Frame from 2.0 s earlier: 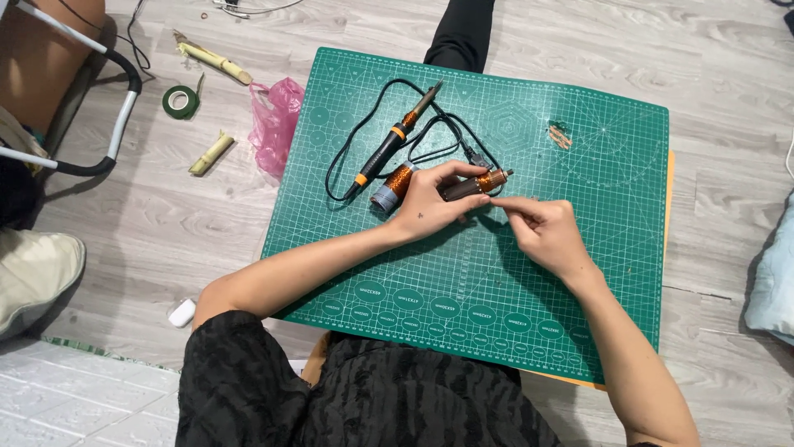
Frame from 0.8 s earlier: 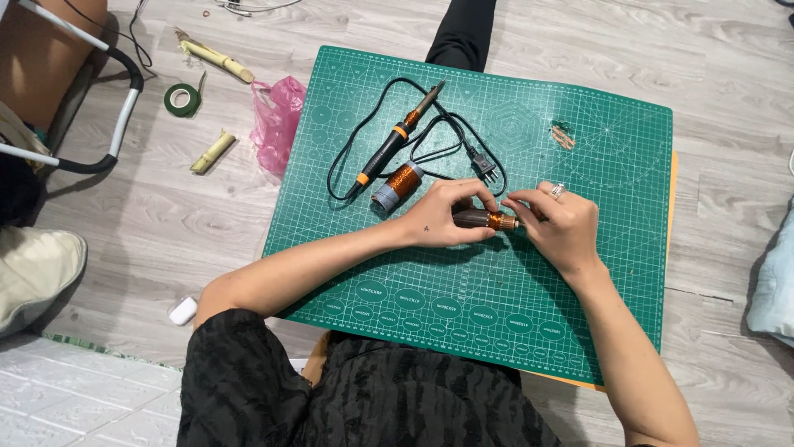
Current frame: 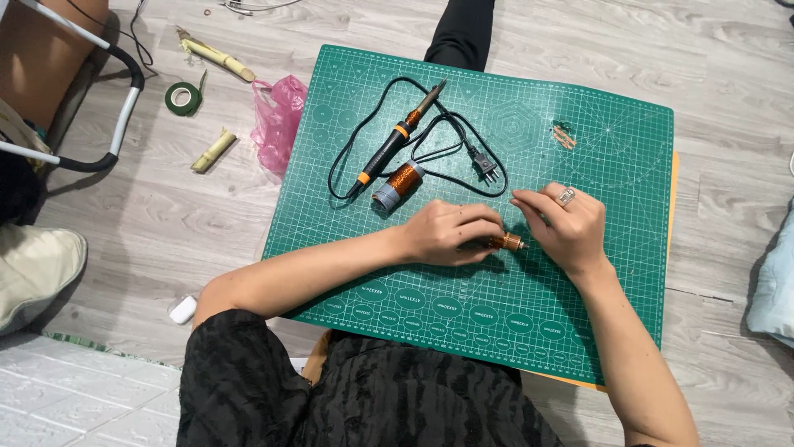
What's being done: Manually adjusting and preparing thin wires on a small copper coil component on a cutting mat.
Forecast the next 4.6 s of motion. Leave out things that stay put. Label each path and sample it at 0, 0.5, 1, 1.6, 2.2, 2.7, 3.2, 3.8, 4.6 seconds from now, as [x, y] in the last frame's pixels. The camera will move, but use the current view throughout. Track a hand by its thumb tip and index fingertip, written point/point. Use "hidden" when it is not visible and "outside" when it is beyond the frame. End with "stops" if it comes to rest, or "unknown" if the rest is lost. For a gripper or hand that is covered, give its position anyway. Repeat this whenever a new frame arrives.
cylindrical copper coil armature: [493, 240] [492, 236] [489, 232] [489, 230] [490, 228] [489, 228] [485, 221] [485, 211] [475, 185]
left hand: [494, 245]/[499, 233] [501, 248]/[506, 229] [496, 243]/[497, 226] [496, 239]/[496, 223] [494, 237]/[496, 221] [494, 237]/[495, 216] [490, 230]/[502, 164] [491, 221]/[495, 202] [488, 209]/[490, 189]
right hand: [518, 192]/[516, 193] [513, 196]/[516, 199] [510, 197]/[517, 203] [511, 196]/[517, 202] [512, 198]/[519, 203] [512, 199]/[519, 205] [505, 209]/[511, 215] [508, 208]/[509, 211] [504, 208]/[499, 213]

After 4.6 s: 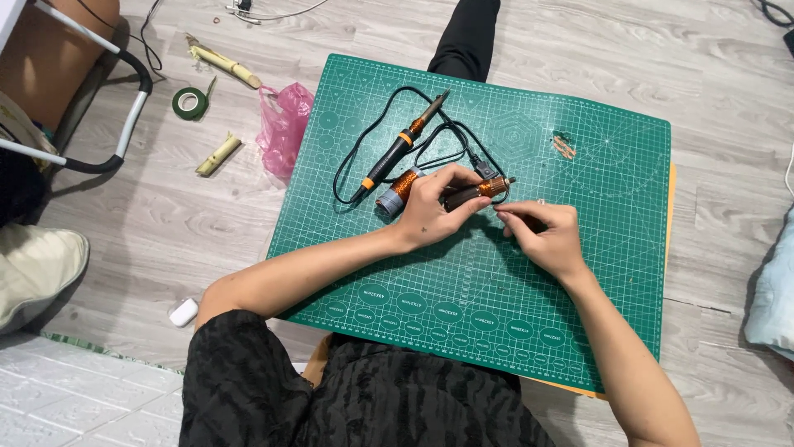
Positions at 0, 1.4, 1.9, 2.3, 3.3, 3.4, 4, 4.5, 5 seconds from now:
cylindrical copper coil armature: [478, 192] [484, 226] [483, 198] [485, 197] [484, 189] [484, 188] [484, 185] stops
small copper wire bundle: hidden hidden hidden hidden [505, 212] [506, 211] [508, 211] [506, 225] [552, 193]
left hand: [490, 216]/[492, 196] [496, 238]/[503, 213] [492, 205]/[492, 186] [491, 199]/[493, 180] [491, 193]/[495, 181] [491, 193]/[494, 180] [489, 190]/[492, 176] [484, 183]/[489, 171] [484, 182]/[488, 172]
right hand: [506, 216]/[501, 220] [507, 218]/[513, 224] [508, 213]/[508, 213] [505, 215]/[504, 218] [502, 211]/[508, 199] [502, 211]/[508, 199] [506, 208]/[503, 201] [499, 231]/[502, 222] [542, 196]/[563, 190]

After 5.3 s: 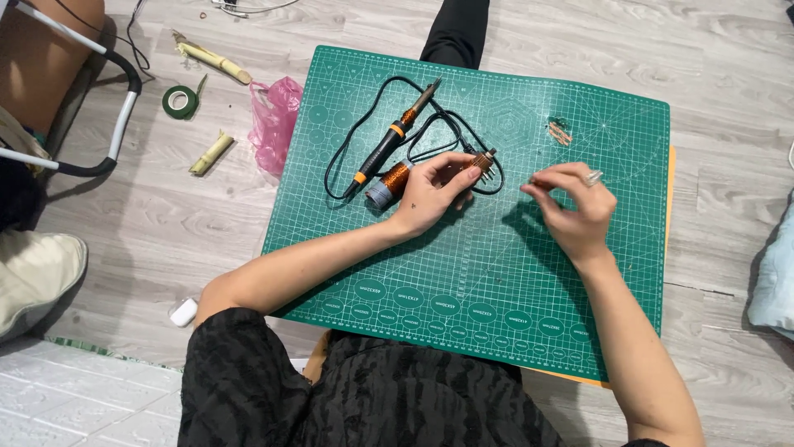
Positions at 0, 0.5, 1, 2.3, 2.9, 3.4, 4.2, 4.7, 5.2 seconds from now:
cylindrical copper coil armature: [473, 169] [466, 164] [468, 165] [430, 142] [416, 121] [418, 122] [471, 201] [465, 188] [469, 189]
small copper wire bundle: [541, 185] [532, 220] [560, 214] [558, 175] hidden hidden [488, 217] stops
left hand: [474, 170]/[477, 159] [472, 166]/[475, 155] [474, 167]/[475, 155] [441, 144]/[439, 129] [424, 121]/[422, 105] [426, 121]/[424, 104] [486, 205]/[484, 188] [478, 188]/[474, 175] [478, 188]/[478, 177]
right hand: [527, 180]/[536, 175] [524, 226]/[522, 215] [556, 228]/[555, 207] [548, 181]/[562, 177] [550, 193]/[557, 187] [576, 168]/[578, 158] [514, 206]/[502, 202] [497, 207]/[492, 208] [504, 222]/[483, 218]

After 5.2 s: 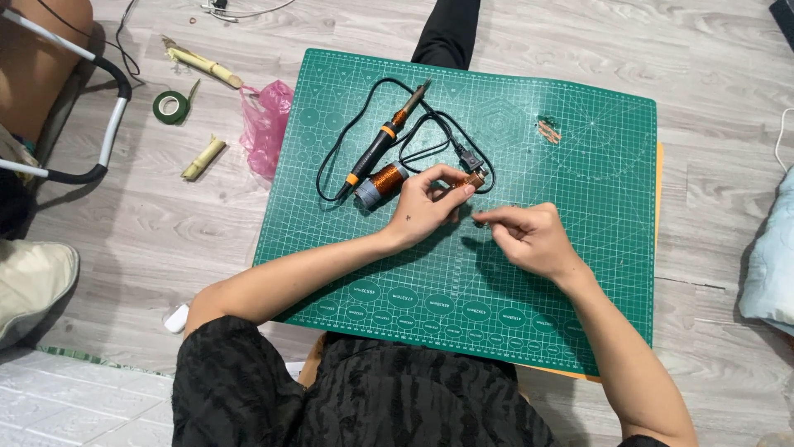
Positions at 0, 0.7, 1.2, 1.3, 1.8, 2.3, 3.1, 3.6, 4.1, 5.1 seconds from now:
cylindrical copper coil armature: [462, 189] [469, 209] [474, 232] [477, 235] [480, 238] [476, 223] [478, 211] [480, 230] [481, 242] [469, 196]
small copper wire bundle: [480, 222] hidden hidden hidden hidden hidden hidden [522, 215] hidden hidden
left hand: [470, 188]/[470, 177] [481, 214]/[485, 200] [481, 239]/[491, 220] [482, 243]/[490, 219] [482, 251]/[483, 208] [488, 236]/[485, 214] [482, 220]/[475, 197] [485, 246]/[486, 214] [481, 260]/[491, 206] [477, 207]/[472, 185]
right hand: [498, 222]/[476, 218] [508, 223]/[491, 229] [498, 218]/[491, 209] [497, 218]/[493, 208] [493, 215]/[490, 208] [497, 204]/[492, 208] [502, 215]/[491, 212] [494, 208]/[493, 206] [499, 204]/[501, 206] [492, 204]/[486, 207]

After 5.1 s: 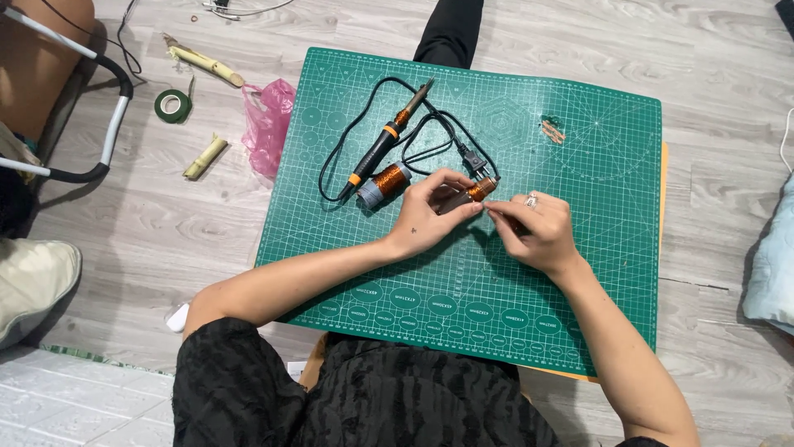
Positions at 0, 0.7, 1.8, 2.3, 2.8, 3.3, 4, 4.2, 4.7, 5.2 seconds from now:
cylindrical copper coil armature: [470, 195] [462, 188] [458, 185] [458, 188] [457, 185] [456, 185] [449, 189] [449, 188] stops
small copper wire bundle: hidden [503, 216] [506, 203] [510, 203] [515, 191] [516, 190] [492, 199] [492, 199] [500, 194] [500, 192]
left hand: [479, 206]/[473, 183] [470, 192]/[482, 181] [464, 188]/[477, 183] [464, 190]/[478, 184] [462, 188]/[476, 184] [462, 188]/[474, 183] [485, 208]/[469, 178] [478, 201]/[470, 178] [463, 175]/[466, 178] [462, 179]/[465, 185]
right hand: [494, 203]/[488, 206] [489, 207]/[484, 202] [495, 199]/[500, 190] [493, 200]/[504, 189] [505, 192]/[504, 180] [506, 188]/[507, 181] [493, 200]/[501, 196] [491, 201]/[498, 192] [492, 198]/[501, 182] [495, 193]/[502, 178]

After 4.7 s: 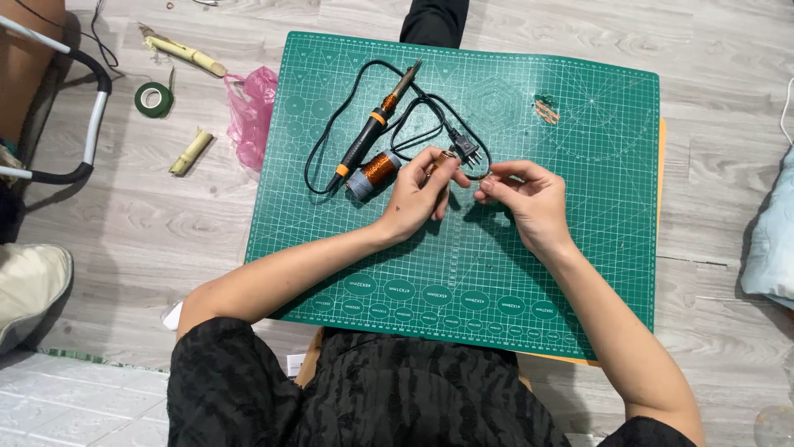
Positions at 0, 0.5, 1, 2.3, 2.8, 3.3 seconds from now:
small copper wire bundle: [493, 180] [492, 178] [493, 178] [496, 180] [505, 184] [520, 165]
left hand: [453, 161]/[457, 164] [452, 166]/[456, 172] [459, 180]/[464, 178] [450, 166]/[458, 168] [461, 178]/[469, 179] [454, 178]/[463, 176]
right hand: [484, 184]/[493, 167] [487, 179]/[494, 163] [499, 179]/[502, 166] [492, 179]/[505, 173] [500, 174]/[502, 181] [519, 161]/[533, 150]

